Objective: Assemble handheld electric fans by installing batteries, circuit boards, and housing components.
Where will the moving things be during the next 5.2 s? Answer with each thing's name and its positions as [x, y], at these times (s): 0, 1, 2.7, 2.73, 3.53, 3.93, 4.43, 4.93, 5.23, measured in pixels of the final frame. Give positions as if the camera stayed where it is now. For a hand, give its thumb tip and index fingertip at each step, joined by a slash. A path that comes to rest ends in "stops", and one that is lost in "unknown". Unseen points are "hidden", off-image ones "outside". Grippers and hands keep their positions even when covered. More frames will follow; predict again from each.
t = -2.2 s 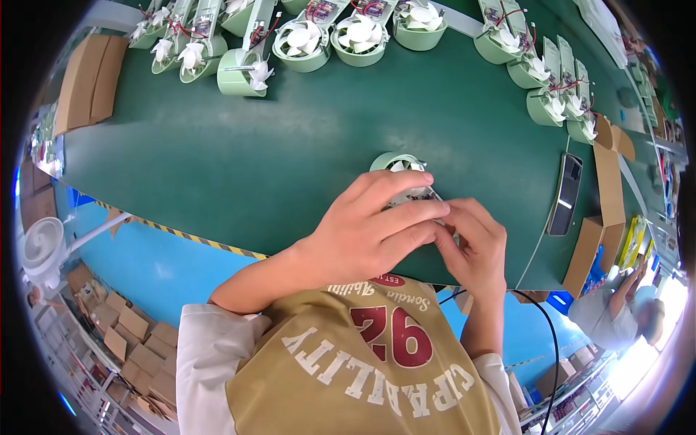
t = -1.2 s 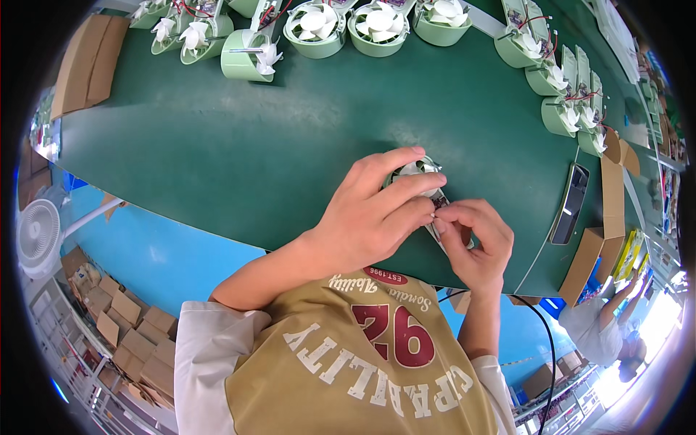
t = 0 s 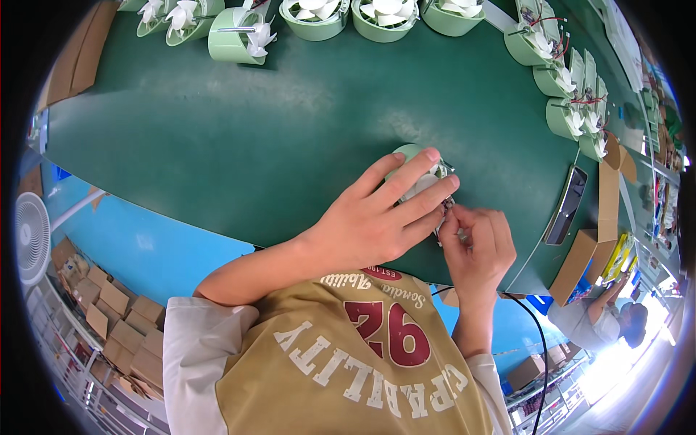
mint green handheld fan housing: [435, 194] [435, 194] [448, 202] [449, 202] [449, 197] [449, 196] [438, 186] [420, 167] [423, 165]
left hand: [423, 212]/[430, 208] [438, 243]/[429, 227] [435, 222]/[444, 204] [434, 221]/[445, 205] [434, 216]/[443, 207] [433, 220]/[443, 207] [417, 197]/[427, 183] [394, 169]/[419, 159] [387, 202]/[405, 200]
right hand: [456, 214]/[458, 210] [448, 238]/[443, 234] [456, 229]/[455, 224] [458, 228]/[457, 222] [451, 222]/[458, 223] [448, 226]/[451, 226] [602, 238]/[598, 230] [579, 239]/[577, 238] [579, 248]/[577, 249]

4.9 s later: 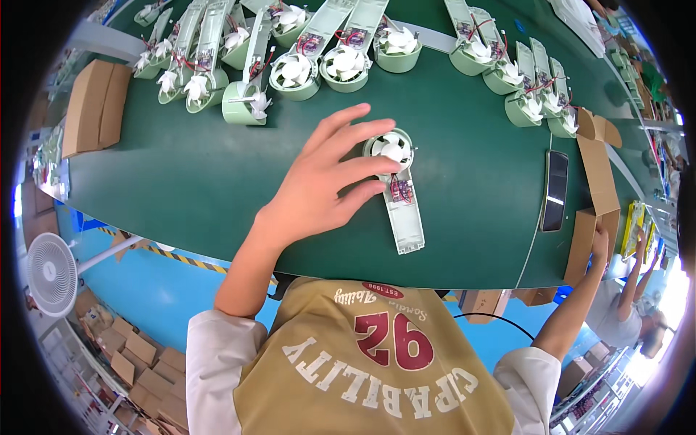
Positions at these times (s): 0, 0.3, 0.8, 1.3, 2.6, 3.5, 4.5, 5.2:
blue cylindrical battery: hidden hidden [595, 243] [605, 241] hidden [444, 265] [453, 216] [437, 224]
left hand: [378, 190]/[393, 177] [379, 220]/[389, 213] [385, 223]/[389, 207] [430, 247]/[427, 209] [420, 272]/[421, 257] [412, 262]/[414, 253] [414, 246]/[415, 215] [419, 248]/[412, 219]
right hand: [588, 225]/[587, 226] [591, 234]/[590, 237] [599, 247]/[597, 248] [608, 254]/[610, 248] [439, 255]/[434, 256] [422, 265]/[424, 258] [431, 205]/[433, 196] [431, 210]/[426, 200]

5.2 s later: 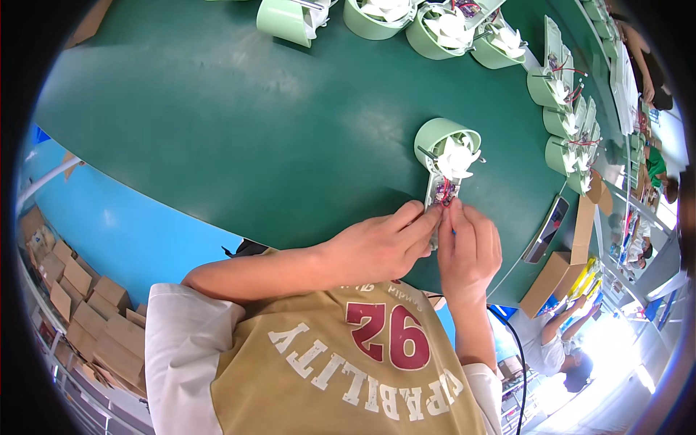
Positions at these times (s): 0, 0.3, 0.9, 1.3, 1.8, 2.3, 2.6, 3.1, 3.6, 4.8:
mint green handheld fan housing: [445, 183] [446, 183] [445, 184] [445, 185] [446, 185] [451, 185] [450, 185] [463, 196] [463, 195] [495, 230]
blue cylindrical battery: [454, 232] [450, 232] [442, 233] [439, 228] [438, 225] [439, 221] [437, 222] [443, 241] [447, 243] [484, 280]
left hand: [423, 248]/[429, 218] [419, 251]/[423, 222] [403, 255]/[412, 245] [405, 254]/[411, 245] [402, 256]/[412, 246] [410, 257]/[408, 250] [409, 255]/[413, 249] [424, 188]/[447, 180] [410, 185]/[441, 183] [457, 218]/[451, 146]
right hand: [449, 214]/[452, 204] [451, 218]/[456, 201] [437, 253]/[449, 230] [437, 247]/[445, 226] [436, 236]/[448, 224] [436, 229]/[447, 224] [436, 232]/[448, 225] [446, 206]/[450, 193] [441, 199]/[446, 195] [424, 225]/[452, 195]

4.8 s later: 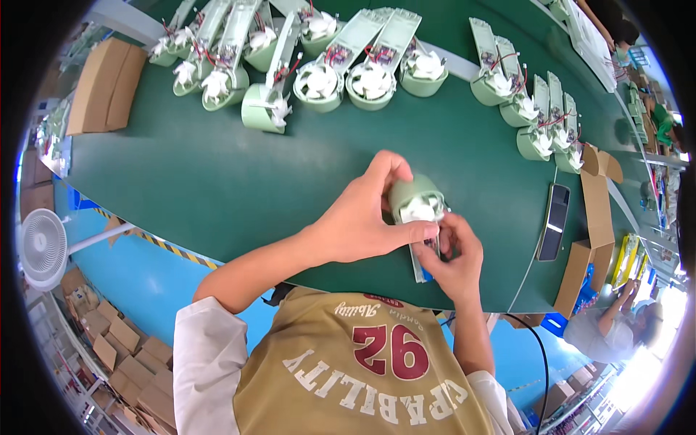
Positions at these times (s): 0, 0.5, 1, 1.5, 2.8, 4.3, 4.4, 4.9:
mint green handheld fan housing: [424, 225] [502, 45] outside outside outside hidden hidden hidden
blue cylindrical battery: [427, 269] [531, 83] outside outside outside hidden hidden hidden
mint green handheld fan housing: [382, 59] [382, 59] [382, 59] [377, 65] [412, 189] [426, 194] stops
blue cylindrical battery: hidden hidden hidden hidden [588, 268] hidden [462, 287] [486, 247]
left hand: [428, 231]/[410, 174] [459, 11]/[446, 19] outside [393, 120]/[379, 96] [387, 228]/[380, 205] [427, 275]/[436, 266] [425, 271]/[433, 263] [432, 225]/[425, 174]
right hand: [416, 248]/[434, 215] [463, 237]/[460, 215] [433, 222]/[436, 217] [424, 206]/[425, 202] [586, 254]/[588, 259] [449, 275]/[443, 269] [444, 273]/[442, 266] [459, 235]/[463, 229]

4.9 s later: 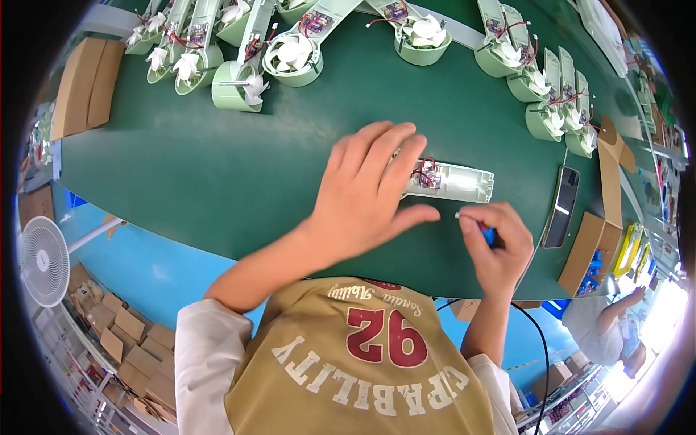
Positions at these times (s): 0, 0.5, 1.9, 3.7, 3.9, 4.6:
mint green handheld fan housing: [424, 175] [427, 183] [441, 183] [434, 184] [431, 184] [428, 186]
blue cylindrical battery: [489, 236] [481, 202] [460, 214] [452, 200] [436, 215] [445, 222]
left hand: [430, 209]/[421, 153] [413, 204]/[427, 168] [417, 202]/[430, 168] [416, 199]/[433, 172] [412, 191]/[428, 174] [401, 201]/[414, 195]
right hand: [460, 221]/[464, 215] [457, 188]/[458, 180] [453, 197]/[451, 188] [442, 196]/[455, 175] [442, 198]/[443, 191] [439, 235]/[428, 206]

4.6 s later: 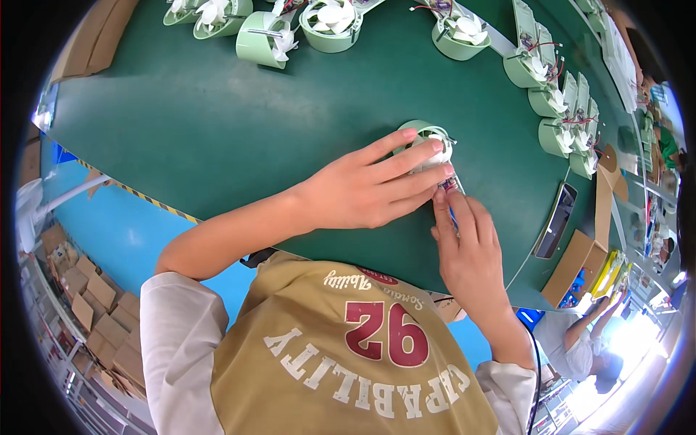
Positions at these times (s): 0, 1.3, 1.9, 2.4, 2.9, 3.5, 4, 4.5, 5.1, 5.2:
mint green handheld fan housing: [444, 177] [448, 180] [445, 180] [441, 181] [446, 183] [452, 194] outside outside outside outside
blue cylindrical battery: [454, 216] [459, 216] [455, 213] [456, 209] [460, 210] [463, 224] outside outside outside outside
mint green handheld fan housing: [347, 8] [347, 8] [347, 8] [347, 8] [347, 8] [347, 8] [347, 8] [347, 8] [353, 66] [342, 103]
left hand: [415, 187]/[428, 184] [416, 197]/[423, 188] [417, 196]/[423, 192] [427, 196]/[439, 162] [426, 177]/[412, 125] [444, 206]/[432, 151] outside outside [353, 95]/[349, 60] [337, 127]/[341, 97]
right hand: [444, 228]/[440, 197] [443, 209]/[462, 201] [447, 215]/[459, 201] [455, 218]/[467, 197] [432, 204]/[451, 176] [425, 223]/[437, 192] [459, 207]/[470, 197] [457, 181]/[461, 178] [467, 165]/[471, 158] [538, 189]/[541, 182]

